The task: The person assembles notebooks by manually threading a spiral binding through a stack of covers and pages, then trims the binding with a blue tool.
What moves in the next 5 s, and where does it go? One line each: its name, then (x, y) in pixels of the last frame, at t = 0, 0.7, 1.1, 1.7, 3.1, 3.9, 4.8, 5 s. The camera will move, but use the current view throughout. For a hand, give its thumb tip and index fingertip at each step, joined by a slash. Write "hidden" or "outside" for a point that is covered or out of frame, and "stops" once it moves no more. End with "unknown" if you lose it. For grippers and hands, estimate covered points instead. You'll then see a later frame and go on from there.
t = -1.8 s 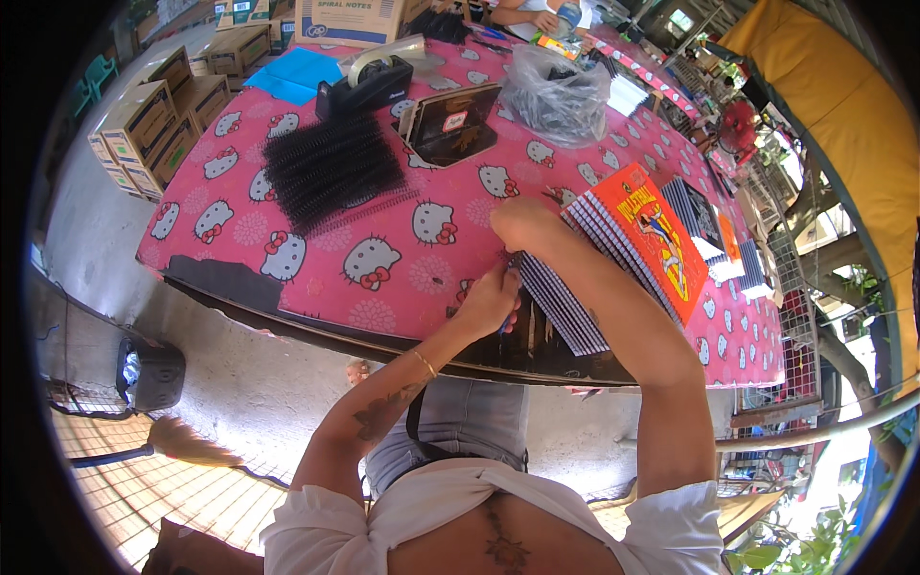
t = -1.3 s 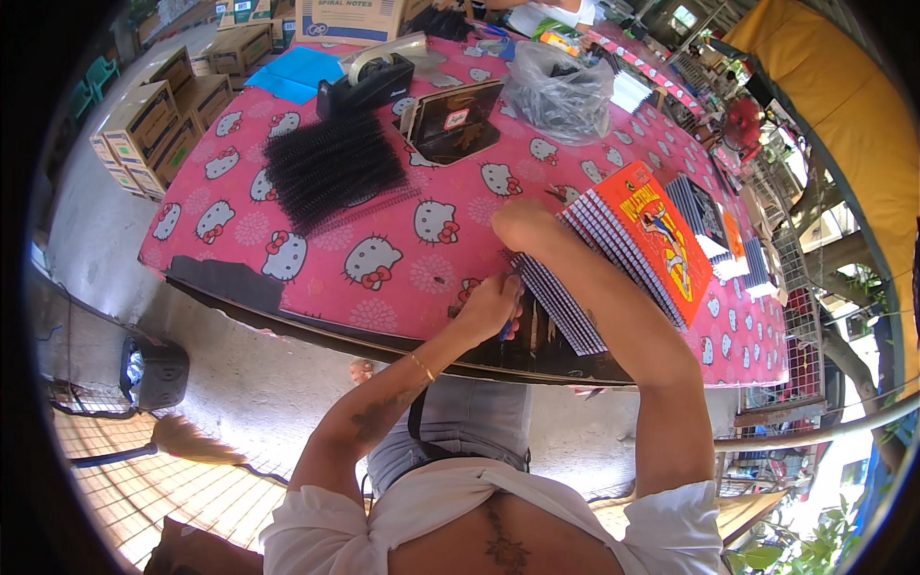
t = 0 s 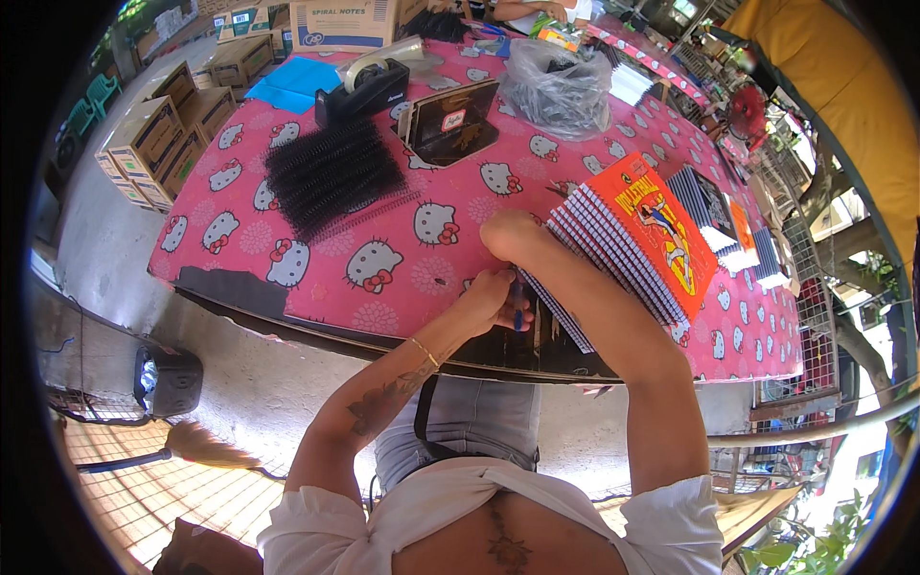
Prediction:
stack of orange spiral notebooks: (630, 247) (630, 247) (630, 247) (630, 247) (630, 247) (630, 247) (613, 264) (615, 265)
blue-handled cutting pliers: (519, 299) hidden hidden (456, 246) (456, 246) (456, 246) (448, 240) (554, 248)
clear plastic bag of black scraps: (555, 89) (555, 89) (555, 89) (561, 90) (554, 98) (546, 87) (577, 87) (577, 87)
handful of black coil clippings: hidden (510, 165) (519, 75) (533, 52) hidden hidden hidden hidden
left hand: (511, 270)/(521, 287) (493, 162)/(521, 161) (506, 60)/(525, 57) (504, 34)/(534, 41) (512, 78)/(494, 60) (502, 62)/(499, 53) (443, 261)/(436, 224) (519, 234)/(536, 232)
right hand: (503, 247)/(501, 242) (522, 178)/(526, 156) (522, 80)/(520, 63) (577, 107)/(566, 84) (592, 120)/(603, 127) (604, 120)/(607, 119) (575, 226)/(556, 181) (589, 209)/(567, 189)

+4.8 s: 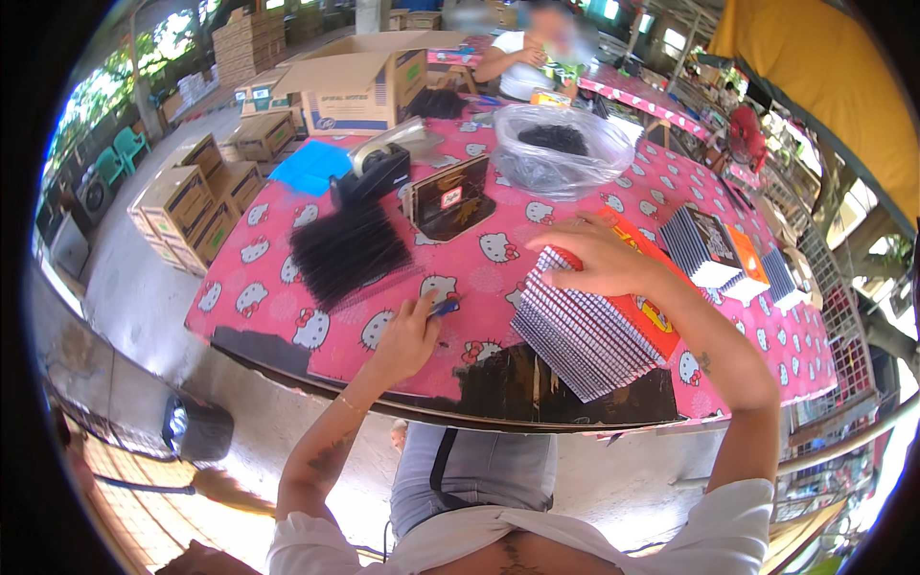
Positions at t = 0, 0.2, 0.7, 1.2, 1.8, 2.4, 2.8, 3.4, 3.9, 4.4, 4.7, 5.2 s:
blue-handled cutting pliers: (443, 308) (523, 307) (530, 299) (521, 306) (518, 309) (522, 313) (518, 319) (510, 322) (510, 329) (512, 315) (513, 335) (508, 340)
left hand: (444, 326)/(437, 294) (499, 298)/(519, 294) (505, 290)/(532, 292) (511, 304)/(527, 296) (513, 304)/(521, 290) (510, 302)/(529, 309) (509, 306)/(526, 311) (505, 308)/(516, 312) (504, 322)/(510, 317) (508, 324)/(510, 316) (506, 329)/(517, 323) (502, 328)/(515, 334)
right hand: (550, 286)/(531, 246) (564, 268)/(542, 252) (562, 269)/(544, 254) (559, 288)/(546, 259) (562, 285)/(548, 259) stops

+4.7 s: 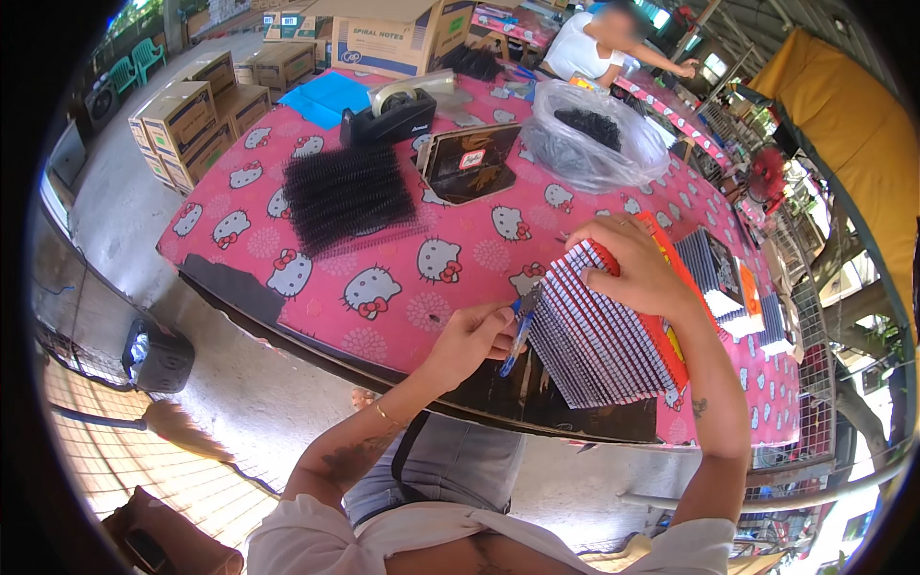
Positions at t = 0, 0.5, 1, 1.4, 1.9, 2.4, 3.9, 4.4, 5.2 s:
blue-handled cutting pliers: (519, 325) (512, 328) (508, 312) (510, 314) (507, 313) (508, 315) (490, 338) stops
left hand: (509, 314)/(520, 309) (504, 312)/(514, 320) (505, 319)/(501, 298) (507, 321)/(508, 305) (503, 317)/(499, 311) (502, 316)/(501, 309) (489, 318)/(489, 321) (488, 321)/(487, 327) (484, 314)/(488, 325)

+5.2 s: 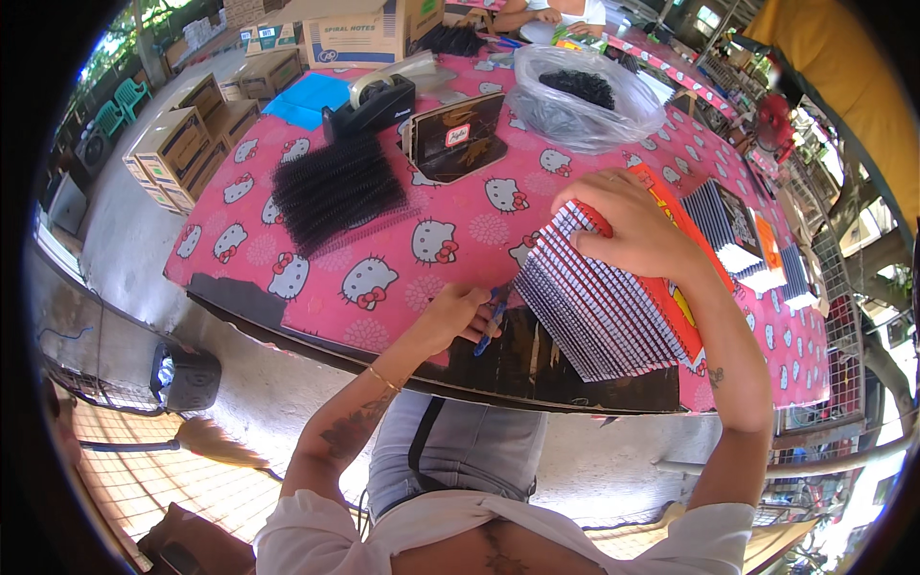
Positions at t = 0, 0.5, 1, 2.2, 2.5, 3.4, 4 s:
stack of orange spiral notebooks: (609, 287) (612, 289) (616, 289) (618, 263) (641, 258) (624, 254) (624, 254)
blue-handled cutting pliers: (493, 313) (481, 311) (484, 309) (421, 261) (421, 261) (569, 236) (570, 248)
left hand: (486, 291)/(493, 303) (485, 296)/(480, 300) (486, 295)/(488, 307) (559, 209)/(566, 224) (521, 215)/(517, 209) (574, 201)/(582, 222) (574, 220)/(577, 242)
right hand: (578, 242)/(565, 210) (579, 243)/(562, 209) (578, 242)/(563, 210) (611, 371)/(600, 364) (579, 338)/(572, 328) (562, 162)/(561, 153) (565, 165)/(565, 154)

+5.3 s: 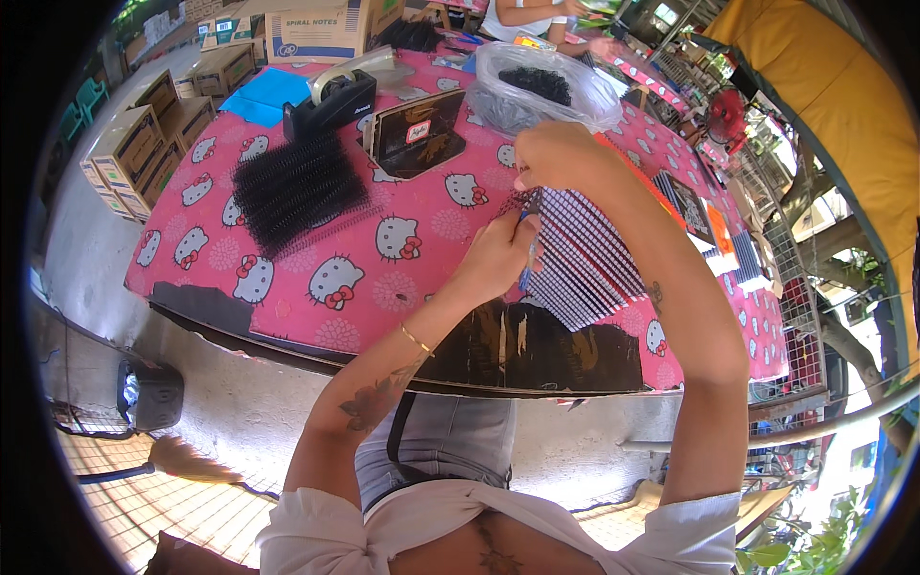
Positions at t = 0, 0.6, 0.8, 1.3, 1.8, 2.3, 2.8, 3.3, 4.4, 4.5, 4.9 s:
blue-handled cutting pliers: (528, 236) (533, 243) (526, 247) (528, 252) (526, 244) (520, 241) (520, 246) (518, 248) (507, 282) stops
left hand: (534, 217)/(536, 233) (538, 245)/(536, 258) (529, 228)/(532, 241) (531, 232)/(532, 251) (529, 233)/(528, 252) (522, 241)/(522, 261) (523, 245)/(520, 263) (521, 246)/(520, 262) (514, 261)/(511, 279) (512, 258)/(510, 276) (507, 258)/(507, 274)
right hand: (522, 189)/(530, 169) (518, 170)/(526, 157) (513, 172)/(520, 157) (511, 191)/(521, 173) (516, 191)/(526, 178) (521, 190)/(521, 186) (513, 195)/(515, 188) (514, 197)/(509, 193) (498, 205)/(496, 202) stops

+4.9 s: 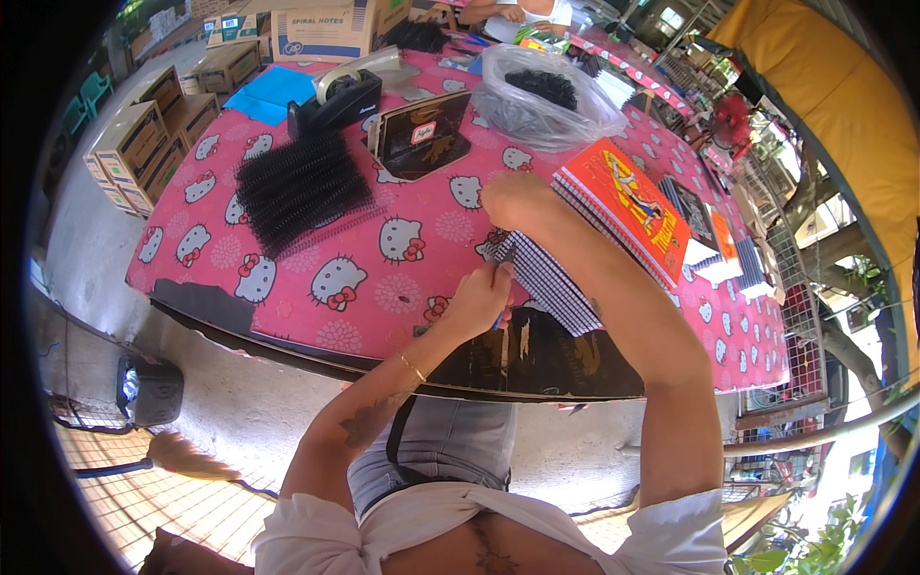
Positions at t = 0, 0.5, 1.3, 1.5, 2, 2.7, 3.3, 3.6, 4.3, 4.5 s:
blue-handled cutting pliers: (503, 285) (504, 292) (503, 288) (500, 295) (496, 284) (495, 302) (497, 298) (497, 310) (495, 299) (492, 292)
left hand: (509, 261)/(509, 278) (505, 265)/(505, 285) (504, 266)/(504, 285) (501, 266)/(504, 283) (501, 260)/(502, 278) (496, 270)/(500, 288) (495, 265)/(502, 288) (497, 276)/(500, 296) (491, 267)/(498, 286) (491, 265)/(498, 285)
right hand: (502, 213)/(499, 207) (501, 221)/(496, 212) (503, 233)/(498, 221) (494, 231)/(489, 220) (495, 239)/(496, 222) (490, 237)/(485, 223) (491, 237)/(489, 228) (488, 240)/(486, 231) (483, 245)/(481, 237) (481, 245)/(480, 237)

